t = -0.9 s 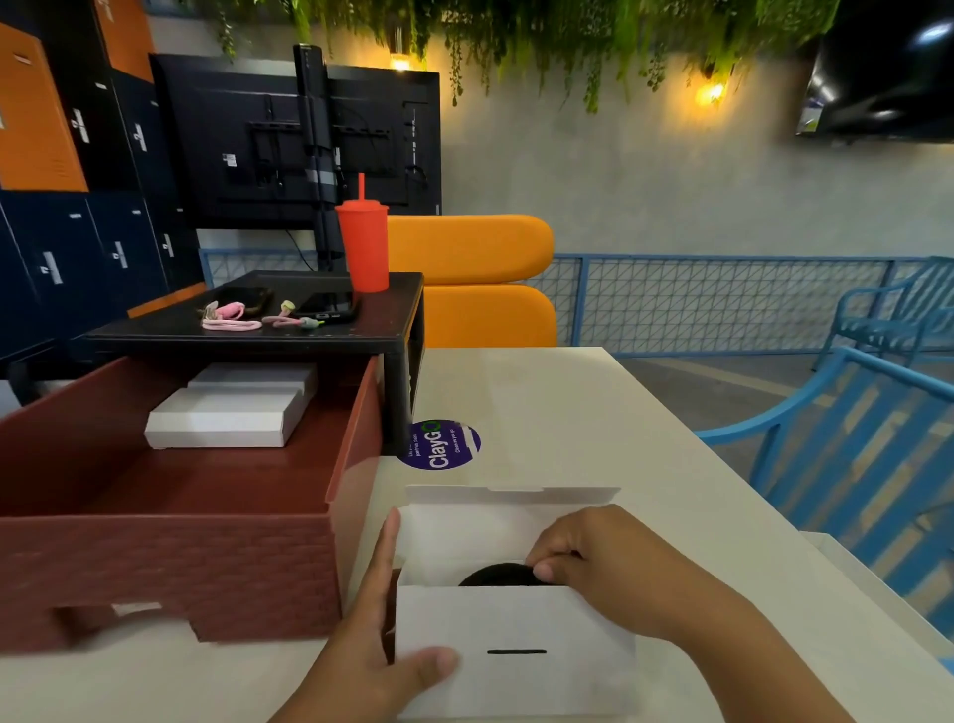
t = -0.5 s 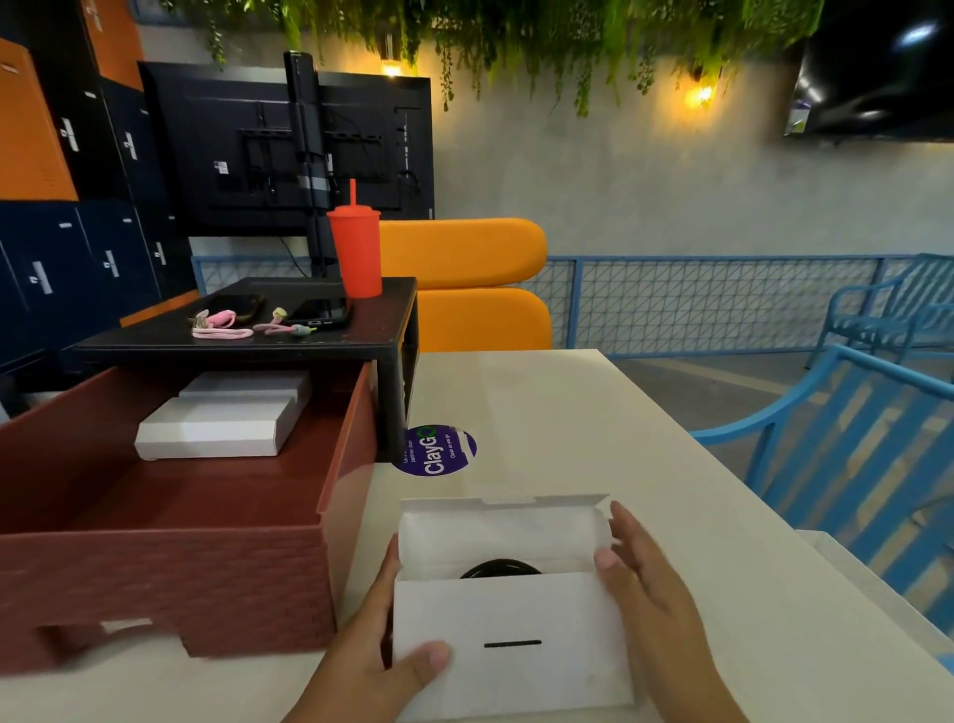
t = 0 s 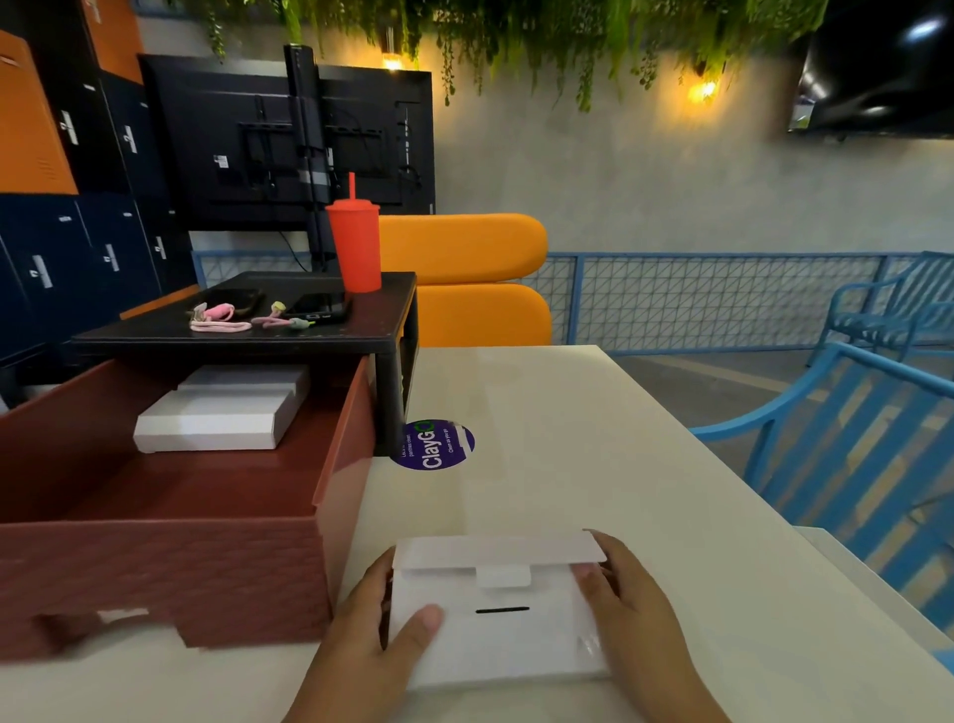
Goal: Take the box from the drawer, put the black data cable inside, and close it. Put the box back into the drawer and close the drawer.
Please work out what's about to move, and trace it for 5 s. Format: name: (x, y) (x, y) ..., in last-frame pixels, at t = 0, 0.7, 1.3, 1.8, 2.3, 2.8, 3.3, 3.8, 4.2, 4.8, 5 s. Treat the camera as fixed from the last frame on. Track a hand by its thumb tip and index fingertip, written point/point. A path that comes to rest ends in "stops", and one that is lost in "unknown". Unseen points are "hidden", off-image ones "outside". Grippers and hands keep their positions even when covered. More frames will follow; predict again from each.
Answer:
white cardboard box: (499, 614) (490, 602) (499, 607) (553, 576) (531, 585) (468, 485) (195, 344) (190, 500) (159, 503) (178, 459) (175, 459)
left hand: (442, 603)/(418, 538) (451, 583)/(408, 512) (521, 694)/(457, 526) (556, 653)/(518, 517) (541, 687)/(532, 488) (471, 500)/(458, 351) (141, 345)/(36, 259) outside outside outside outside
right hand: (578, 558)/(566, 530) (510, 551)/(539, 507) (513, 568)/(524, 544) (581, 521)/(586, 487) (490, 629)/(518, 467) (454, 625)/(472, 445) (209, 425)/(229, 299) (205, 528)/(212, 442) (179, 542)/(181, 448) (186, 489)/(217, 416) (178, 485)/(218, 420)

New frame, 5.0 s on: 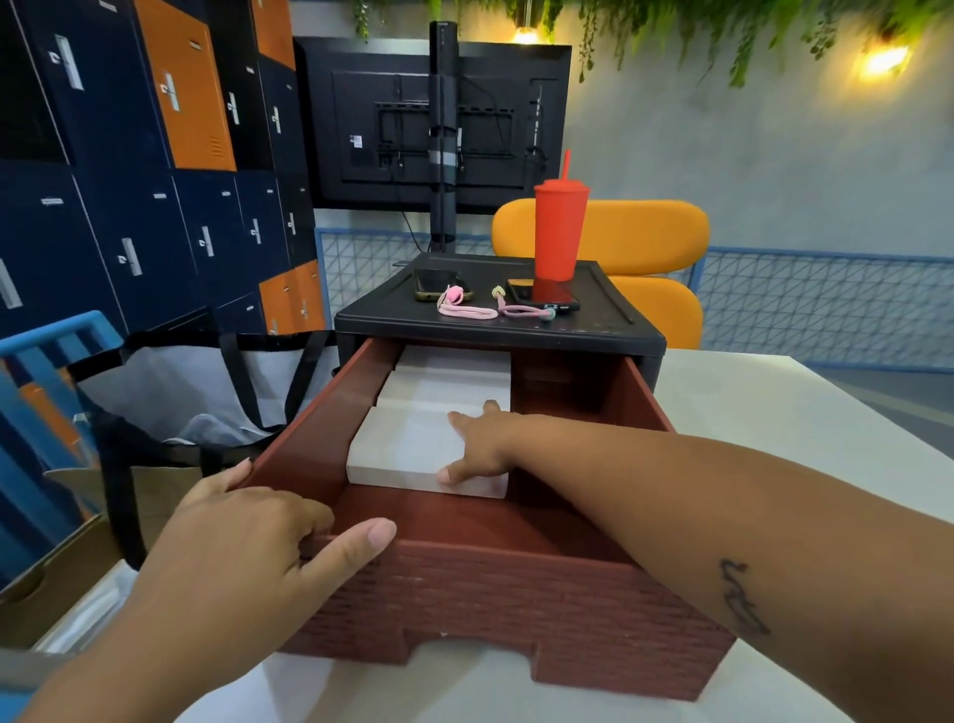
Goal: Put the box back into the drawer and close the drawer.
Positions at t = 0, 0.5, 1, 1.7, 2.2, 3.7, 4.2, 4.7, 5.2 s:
reddish-brown plastic drawer: (484, 525) (484, 525) (511, 515) (506, 474) (501, 456) (497, 412) stops
left hand: (380, 539)/(291, 583) (378, 538)/(338, 548) (496, 527)/(455, 468) (493, 553)/(488, 471) (531, 533)/(482, 470) (517, 381)/(495, 331) (497, 371)/(465, 316) (458, 391)/(434, 342) (437, 370)/(437, 333)
right hand: (437, 477)/(454, 409) (513, 422)/(518, 363) (614, 361)/(622, 322) (609, 324)/(633, 313) (616, 319)/(639, 326) (614, 315)/(638, 309) (582, 340)/(599, 312) (580, 369)/(595, 312) (591, 362)/(594, 318)

